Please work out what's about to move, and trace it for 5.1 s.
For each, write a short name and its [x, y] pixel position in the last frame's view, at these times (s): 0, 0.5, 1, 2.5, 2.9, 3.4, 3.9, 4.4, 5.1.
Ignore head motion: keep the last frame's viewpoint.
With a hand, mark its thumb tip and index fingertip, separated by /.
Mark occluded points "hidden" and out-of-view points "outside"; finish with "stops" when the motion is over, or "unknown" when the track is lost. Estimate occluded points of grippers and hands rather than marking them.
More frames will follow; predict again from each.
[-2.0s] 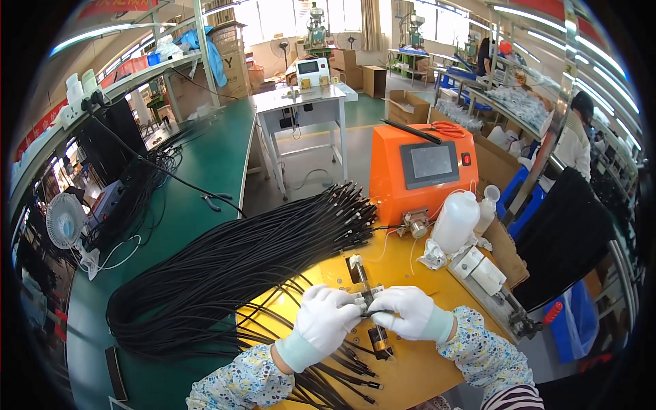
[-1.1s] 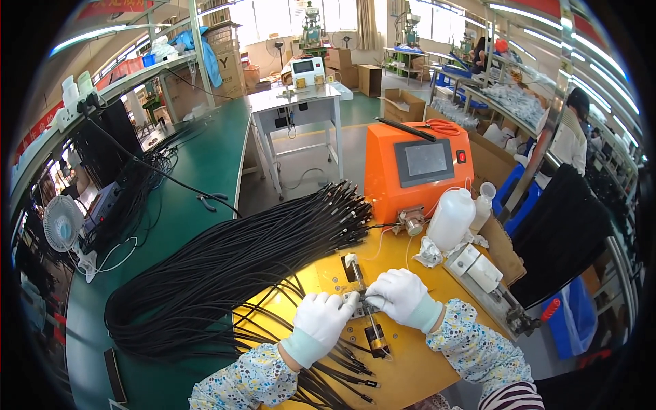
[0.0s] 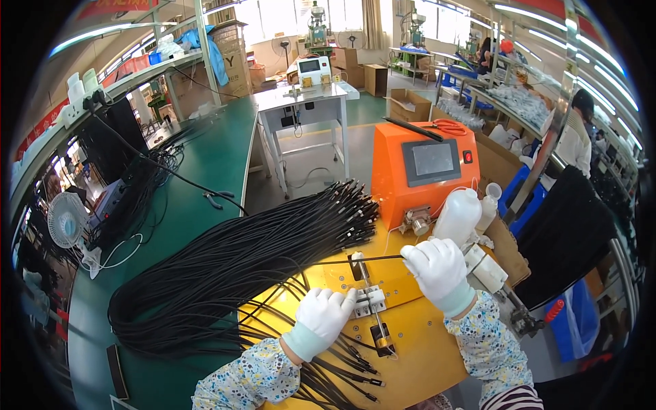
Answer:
black cable: [374, 258] [379, 315] [371, 301] [366, 297] [367, 297] hidden hidden hidden hidden
black cable: hidden hidden hidden [330, 266] [329, 262] [366, 308] [366, 308] [366, 299] [368, 298]
left hand: [343, 311]/[353, 294] [379, 343]/[391, 320] [359, 314]/[360, 305] [347, 313]/[359, 295] [347, 307]/[361, 289] [354, 317]/[358, 306] [359, 318]/[360, 310] [352, 309]/[362, 294] [347, 313]/[362, 297]
right hand: [410, 261]/[411, 253] [376, 319]/[374, 313] [382, 301]/[378, 300] [355, 263]/[352, 259] [352, 260]/[350, 256] [374, 314]/[377, 307] [372, 315]/[377, 306] [380, 303]/[382, 297] [364, 247]/[364, 249]

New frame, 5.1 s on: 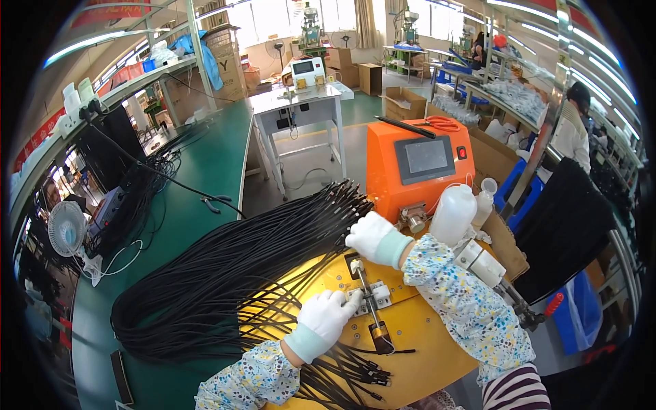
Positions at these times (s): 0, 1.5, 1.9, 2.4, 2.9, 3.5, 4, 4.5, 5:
black cable: [339, 251] [367, 292] [365, 296] [366, 295] [365, 296] [362, 300] [361, 303] hidden hidden
black cable: hidden hidden hidden hidden hidden hidden [334, 251] [336, 248] [368, 308]
bunch of black cables: [332, 376] [332, 376] [332, 376] [332, 376] [332, 376] [332, 376] [332, 376] [336, 389] [323, 390]
left hand: [345, 312]/[360, 296] [346, 309]/[356, 295] [354, 310]/[358, 300] [345, 312]/[358, 295] [345, 314]/[358, 297] [341, 314]/[357, 296] [346, 319]/[354, 305] [335, 379]/[342, 373] [363, 321]/[366, 306]
right hand: [361, 247]/[361, 249] [377, 297]/[378, 291] [375, 302]/[375, 299] [383, 281]/[384, 275] [390, 275]/[390, 270] [391, 276]/[390, 270] [344, 241]/[342, 238] [358, 241]/[359, 236] [373, 315]/[372, 306]

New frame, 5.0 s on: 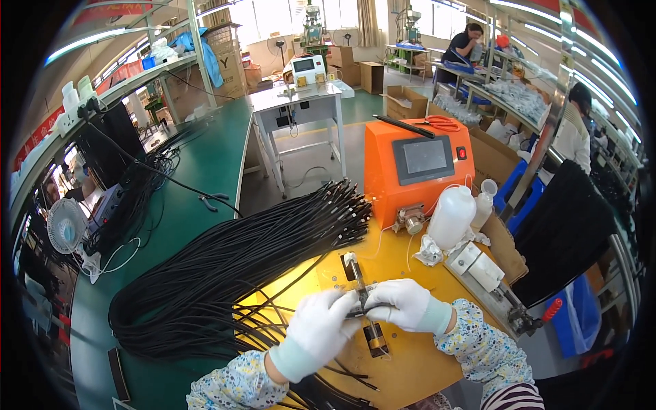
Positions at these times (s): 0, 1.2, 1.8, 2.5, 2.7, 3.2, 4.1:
black cable: [364, 310] [362, 296] [358, 298] hidden hidden hidden hidden
black cable: hidden hidden [310, 254] [347, 271] [364, 304] [361, 301] [358, 302]
left hand: [359, 323]/[362, 308] [341, 314]/[355, 295] [336, 314]/[350, 295] [341, 323]/[347, 310] [354, 317]/[362, 300] [353, 312]/[354, 301] [357, 310]/[357, 300]
right hand: [369, 317]/[368, 308] [363, 276]/[365, 272] [334, 245]/[329, 238] [362, 276]/[363, 268] [368, 311]/[368, 304] [369, 304]/[370, 299] [367, 307]/[365, 303]

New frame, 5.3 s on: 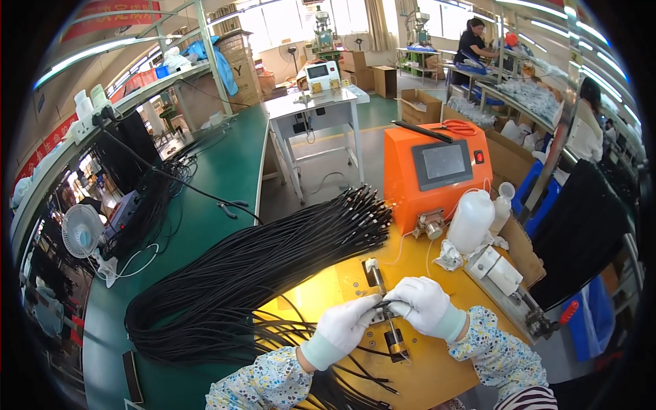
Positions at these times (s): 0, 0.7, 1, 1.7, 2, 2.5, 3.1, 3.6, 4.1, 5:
black cable: hidden hidden [361, 244] [381, 261] [381, 301] [376, 302] [379, 303] hidden hidden hidden
black cable: hidden hidden hidden hidden hidden hidden [373, 263] [377, 267] [386, 304] [385, 311]
left hand: [376, 314]/[380, 297] [361, 321]/[374, 300] [361, 320]/[374, 300] [357, 326]/[364, 314] [361, 324]/[374, 308] [362, 349]/[367, 303] [357, 319]/[366, 301] [354, 355]/[366, 343] [375, 323]/[378, 312] [375, 320]/[378, 313]
right hand: [390, 308]/[391, 303] [376, 248]/[379, 247] [381, 244]/[375, 238] [401, 268]/[402, 260] [390, 306]/[392, 302] [372, 248]/[373, 246] [397, 258]/[391, 252] [398, 274]/[401, 269] [402, 301]/[398, 299] [396, 311]/[388, 309]

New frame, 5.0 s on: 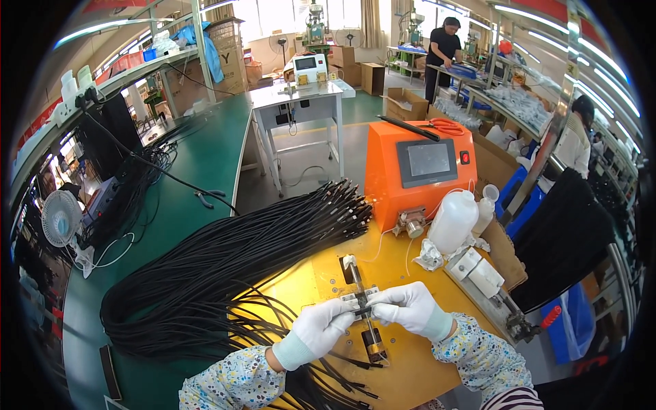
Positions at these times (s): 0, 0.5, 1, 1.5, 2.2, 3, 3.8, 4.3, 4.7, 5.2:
black cable: hidden hidden hidden [353, 254] [366, 306] [362, 299] [358, 301] hidden hidden hidden
black cable: hidden hidden hidden hidden hidden hidden [367, 191] [362, 293] [364, 310] [364, 306]
left hand: [353, 318]/[356, 311] [340, 312]/[349, 296] [341, 318]/[355, 297] [336, 317]/[347, 296] [358, 329]/[368, 314] [340, 318]/[355, 297] [335, 315]/[348, 297] [357, 363]/[376, 344] [353, 320]/[354, 306] [356, 317]/[360, 307]
right hand: [375, 310]/[367, 308] [372, 303]/[369, 300] [351, 229]/[351, 228] [387, 257]/[378, 250] [374, 313]/[371, 307] [378, 279]/[378, 276] [317, 226]/[316, 224] [380, 295]/[374, 289] [376, 311]/[373, 308] [372, 310]/[370, 306]

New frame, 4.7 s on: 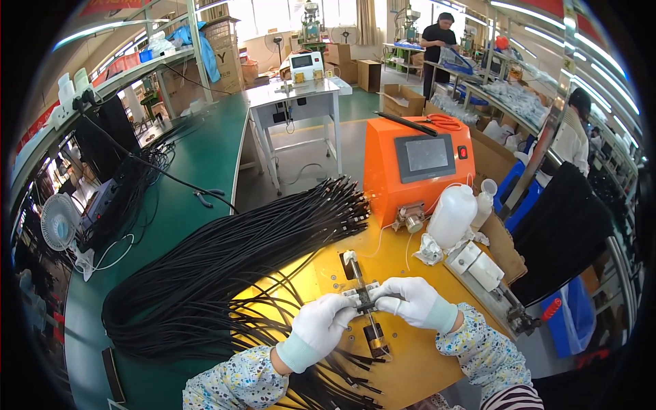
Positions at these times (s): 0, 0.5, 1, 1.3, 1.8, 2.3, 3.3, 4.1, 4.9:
black cable: hidden hidden hidden hidden [340, 274] [366, 295] [365, 293] hidden hidden
black cable: hidden hidden hidden hidden hidden hidden [323, 220] [369, 294] [366, 294]
left hand: [355, 315]/[355, 301] [358, 312]/[362, 302] [340, 315]/[356, 294] [341, 313]/[358, 292] [339, 309]/[349, 289] [350, 333]/[361, 318] [342, 321]/[354, 292] [349, 323]/[362, 308] [342, 311]/[355, 291]
right hand: [378, 305]/[375, 302] [373, 305]/[371, 301] [357, 261]/[359, 258] [329, 239]/[329, 239] [359, 277]/[362, 271] [375, 297]/[376, 293] [337, 224]/[336, 220] [377, 299]/[377, 294] [342, 227]/[342, 219]

